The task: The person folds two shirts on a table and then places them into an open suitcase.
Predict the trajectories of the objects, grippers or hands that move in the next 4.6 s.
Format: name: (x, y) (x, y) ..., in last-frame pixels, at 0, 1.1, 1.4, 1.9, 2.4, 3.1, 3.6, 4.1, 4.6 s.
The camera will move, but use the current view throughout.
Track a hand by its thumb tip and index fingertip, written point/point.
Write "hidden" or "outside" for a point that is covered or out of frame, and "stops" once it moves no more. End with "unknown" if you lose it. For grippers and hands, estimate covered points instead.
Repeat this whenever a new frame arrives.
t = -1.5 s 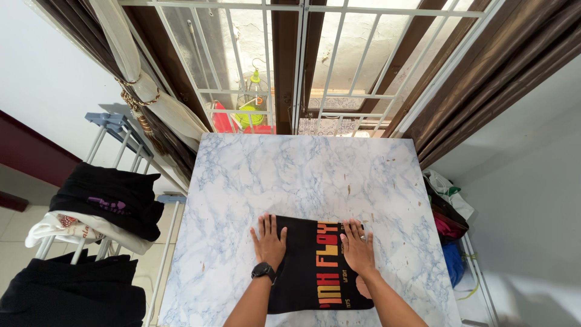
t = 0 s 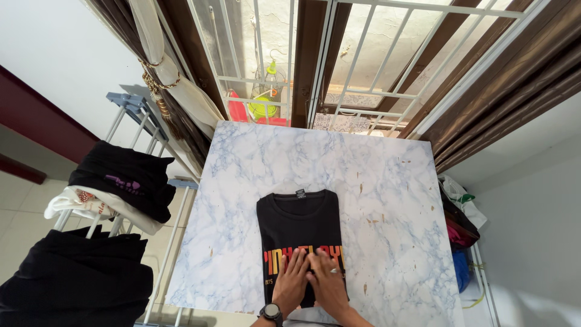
left hand: (307, 274)/(306, 254) (294, 256)/(288, 236) (303, 259)/(297, 239) (286, 204)/(281, 188) (302, 263)/(292, 244) (301, 269)/(294, 249) (273, 256)/(266, 239) (293, 251)/(292, 233) (293, 262)/(288, 242)
right hand: (311, 273)/(315, 254) (309, 283)/(311, 260) (309, 285)/(310, 263) (314, 285)/(315, 262) (307, 284)/(308, 261) (321, 210)/(328, 193) (305, 263)/(305, 244) (300, 257)/(299, 239) (301, 259)/(304, 239)

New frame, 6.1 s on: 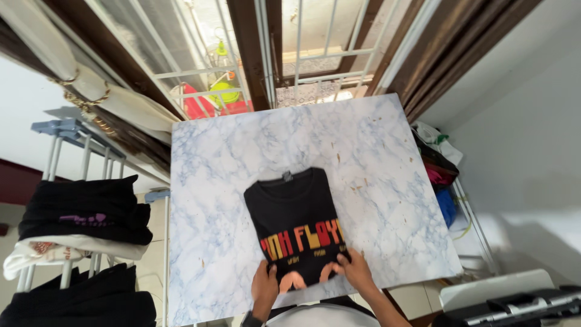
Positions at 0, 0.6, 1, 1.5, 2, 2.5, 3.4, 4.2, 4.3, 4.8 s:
black Pink Floyd T-shirt: (297, 229) (310, 206) (312, 219) (312, 221) (312, 226) (312, 234) (311, 225) (306, 196) stops
left hand: (273, 265)/(269, 265) (281, 254)/(280, 259) (282, 267)/(280, 275) (275, 240)/(273, 244) (277, 220)/(275, 223) (270, 217)/(271, 223) (282, 185)/(282, 181) (267, 238)/(266, 233) (270, 234)/(265, 232) (277, 232)/(271, 234)
right hand: (338, 256)/(339, 253) (350, 249)/(352, 253) (356, 259)/(358, 266) (345, 237)/(347, 244) (343, 219)/(343, 230) (344, 216)/(343, 224) (336, 185)/(335, 185) (360, 218)/(359, 217) (351, 218)/(354, 219) (338, 219)/(344, 216)

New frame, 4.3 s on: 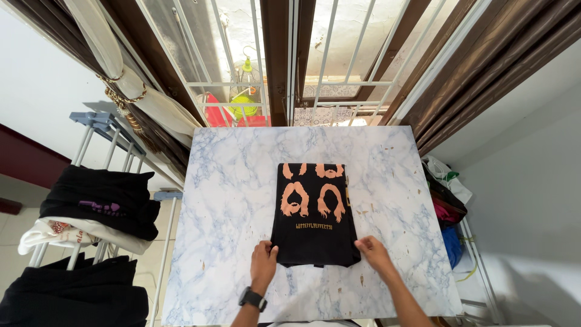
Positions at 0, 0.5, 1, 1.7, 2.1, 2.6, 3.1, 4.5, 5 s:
black Pink Floyd T-shirt: (314, 214) (312, 214) (312, 215) (314, 217) (315, 219) (319, 234) stops
left hand: (276, 247)/(270, 244) (282, 246)/(276, 247) (285, 243)/(281, 249) (282, 249)/(279, 255) (286, 236)/(280, 238) (285, 241)/(280, 245) (283, 239)/(278, 237) (288, 265)/(287, 267) (290, 276)/(286, 274)
right hand: (357, 242)/(360, 244) (344, 241)/(351, 239) (348, 235)/(352, 238) (348, 239)/(349, 238) (343, 224)/(347, 226) (347, 229)/(357, 224) (350, 221)/(355, 220) (351, 256)/(352, 258) (350, 273)/(361, 265)

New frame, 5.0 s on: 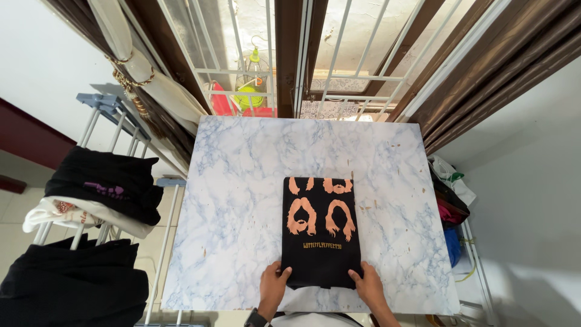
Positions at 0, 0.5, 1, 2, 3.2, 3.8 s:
black Pink Floyd T-shirt: (320, 232) (320, 243) (318, 241) (318, 222) (437, 306) outside
left hand: (289, 269)/(285, 266) (285, 272)/(279, 268) (296, 209)/(292, 209) (283, 245)/(289, 242) (413, 271)/(405, 253) outside/(488, 323)
right hand: (349, 269)/(361, 262) (353, 268)/(357, 267) (339, 214)/(338, 211) (356, 257)/(356, 255) outside outside

